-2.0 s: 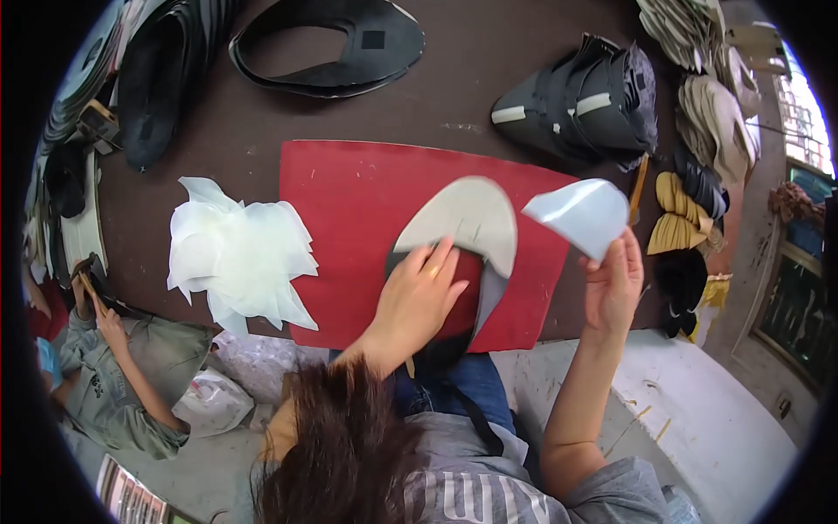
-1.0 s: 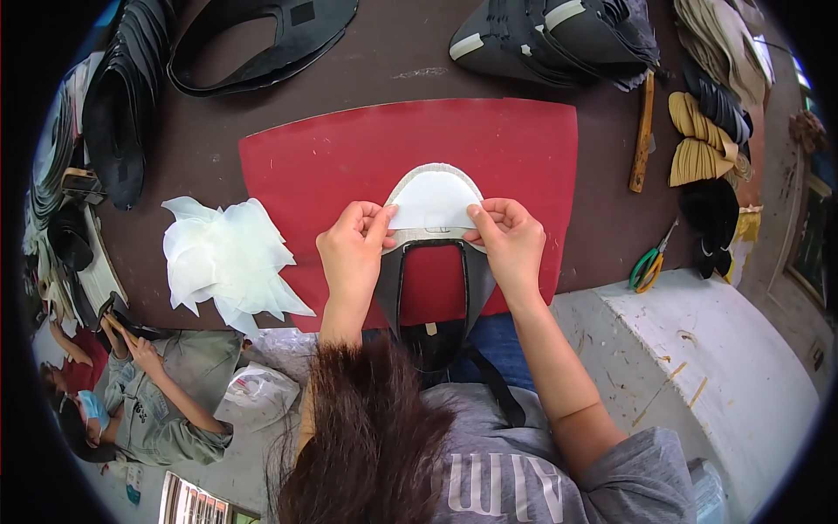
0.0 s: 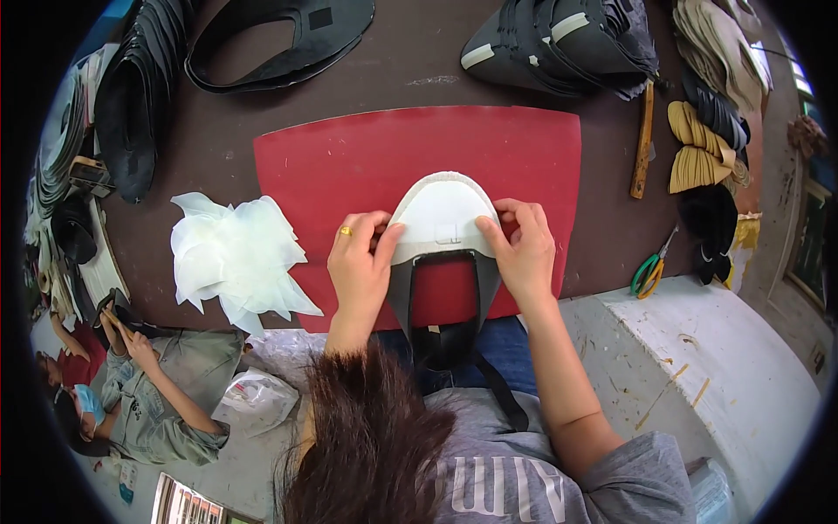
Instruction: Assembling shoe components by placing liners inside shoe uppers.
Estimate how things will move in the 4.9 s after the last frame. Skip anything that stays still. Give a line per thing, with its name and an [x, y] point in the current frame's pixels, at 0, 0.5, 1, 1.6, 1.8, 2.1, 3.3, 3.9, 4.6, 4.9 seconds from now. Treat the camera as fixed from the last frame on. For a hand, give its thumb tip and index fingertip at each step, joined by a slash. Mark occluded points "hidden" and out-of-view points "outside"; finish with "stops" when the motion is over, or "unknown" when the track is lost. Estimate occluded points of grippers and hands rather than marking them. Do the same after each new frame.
black shoe upper with beige toe lining: [444, 269] [445, 254] [441, 241] [569, 15] [578, 30] stops
white toe liner: [443, 212] [442, 199] [432, 177] hidden hidden hidden hidden hidden hidden hidden
black shoe upper with beige toe lining: [281, 39] [281, 39] [281, 39] [281, 39] [283, 52] outside [427, 190] [427, 190] [427, 190] [431, 223]
white toe liner: hidden hidden hidden hidden hidden hidden [224, 278] [210, 314] [266, 203] [568, 107]
left hand: [388, 223]/[379, 223] [388, 234]/[402, 223] [360, 213]/[382, 189] [368, 271]/[379, 247] [369, 273]/[382, 252] [364, 301]/[371, 278] [213, 330]/[190, 320] [192, 339]/[197, 329] [272, 280]/[271, 244] [426, 246]/[425, 209]
right hand: [488, 215]/[500, 221] [505, 206]/[498, 211] [521, 299]/[507, 268] outside [286, 92]/[261, 72] outside [234, 282]/[237, 270] [220, 297]/[221, 283] [331, 243]/[308, 217] [585, 173]/[585, 146]

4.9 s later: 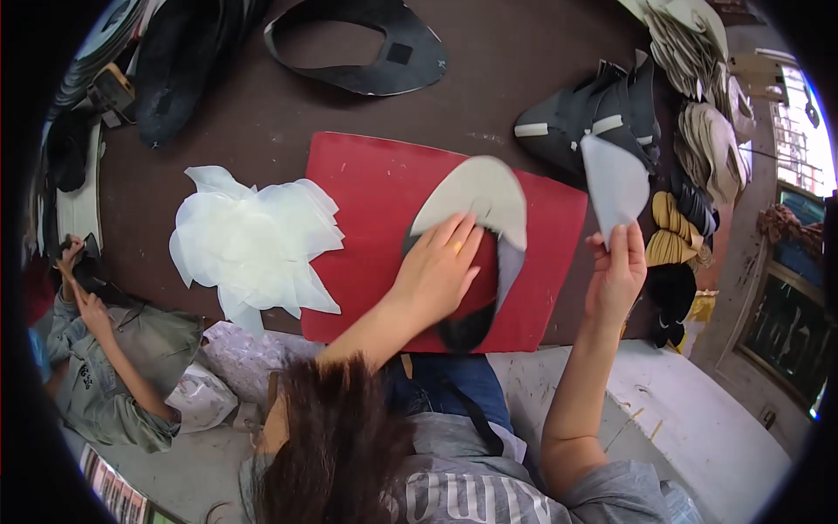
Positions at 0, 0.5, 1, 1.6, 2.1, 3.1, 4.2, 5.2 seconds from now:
black shoe upper with beige toe lining: [469, 249] [446, 297] [446, 297] [446, 297] [459, 298] [513, 282] [621, 135] [621, 135]
white toe liner: [614, 183] [457, 246] [452, 243] [449, 246] [464, 257] [506, 242] hidden hidden
black shoe upper with beige toe lining: [357, 46] [357, 46] [357, 46] [357, 46] [357, 46] [357, 46] [357, 46] [411, 68]
left hand: [475, 267]/[483, 234] [422, 257]/[417, 262] [419, 256]/[412, 266] [417, 265]/[401, 270] [424, 278]/[411, 271] [459, 215]/[474, 205] [409, 285]/[419, 276] [235, 289]/[219, 275]
right hand: [617, 232]/[616, 213] [492, 255]/[491, 249] [488, 250]/[489, 251] [487, 251]/[492, 256] [503, 256]/[508, 257] [570, 339]/[572, 323] [501, 55]/[531, 17] [478, 49]/[455, 23]

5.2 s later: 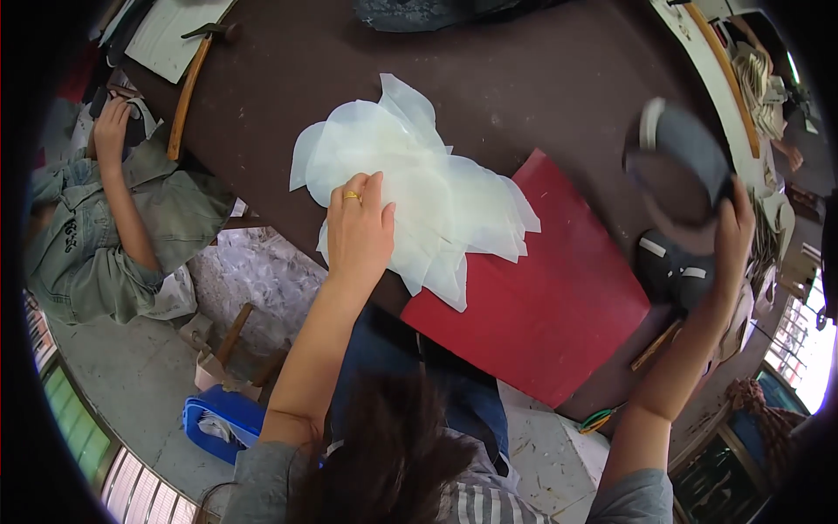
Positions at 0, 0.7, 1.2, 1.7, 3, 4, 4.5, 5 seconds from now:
black shoe upper with beige toe lining: [678, 170] [565, 336] [565, 336] [591, 335] [583, 334] [625, 362] [697, 403] [734, 294]
white toe liner: hidden [426, 203] [416, 198] [676, 325] [596, 300] [635, 320] [701, 360] hidden
left hand: [384, 206]/[380, 179] [409, 184]/[418, 164] [395, 157]/[410, 153] [607, 343]/[622, 334] [598, 290]/[584, 291] [621, 311]/[615, 305] [650, 312]/[643, 299] [511, 362]/[510, 345]
right hand: [726, 206]/[721, 177] [441, 218]/[460, 192] [427, 243]/[423, 235] [679, 341]/[679, 326] [606, 325]/[601, 327] [650, 362]/[642, 355] [702, 415]/[702, 396] [731, 267]/[727, 273]

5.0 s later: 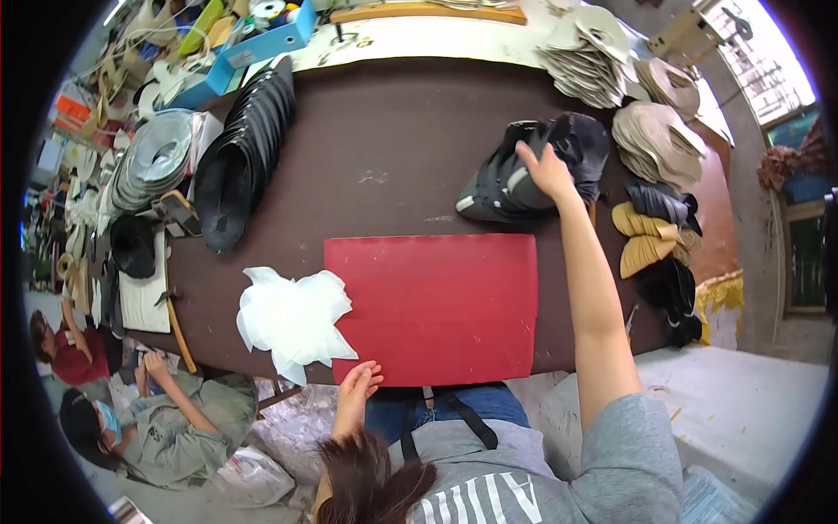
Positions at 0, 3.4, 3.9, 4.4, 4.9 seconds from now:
left hand: [366, 372]/[372, 364] outside outside outside outside
right hand: [521, 155]/[547, 154] outside outside outside outside

